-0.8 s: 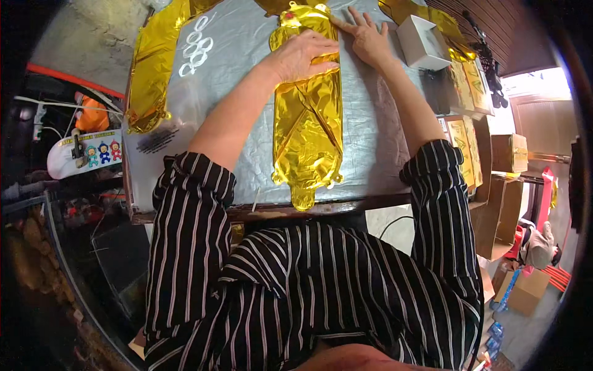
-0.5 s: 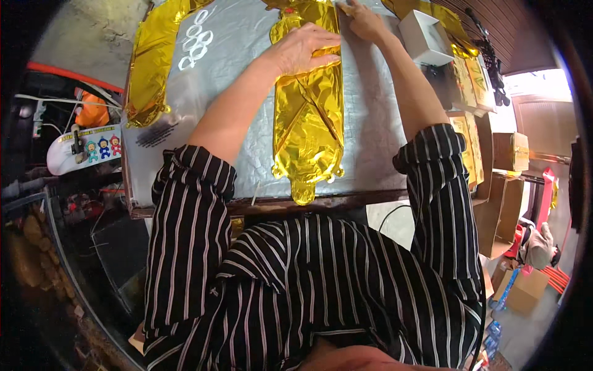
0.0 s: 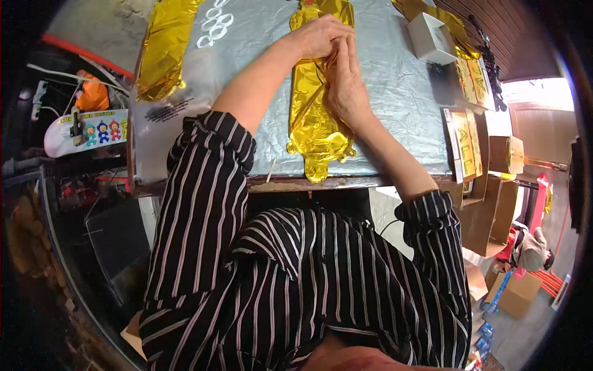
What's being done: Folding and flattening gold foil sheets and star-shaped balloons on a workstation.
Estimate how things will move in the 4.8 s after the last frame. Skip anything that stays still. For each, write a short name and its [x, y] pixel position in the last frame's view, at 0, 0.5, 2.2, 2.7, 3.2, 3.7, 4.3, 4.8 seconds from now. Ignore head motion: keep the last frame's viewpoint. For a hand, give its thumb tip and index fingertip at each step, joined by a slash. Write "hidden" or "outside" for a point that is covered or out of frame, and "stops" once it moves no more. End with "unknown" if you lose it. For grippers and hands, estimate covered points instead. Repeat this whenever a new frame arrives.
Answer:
left hand: [341, 39]/[354, 34] [340, 37]/[353, 38] [296, 7]/[300, 5] [300, 23]/[302, 21] [303, 14]/[300, 7] [307, 12]/[305, 16] [311, 22]/[302, 18] [320, 20]/[306, 24]
right hand: [334, 74]/[345, 37] [333, 55]/[340, 30] [325, 65]/[337, 36] [325, 65]/[338, 35] [321, 65]/[335, 35] [324, 65]/[337, 36] [324, 63]/[334, 34] [322, 64]/[323, 35]

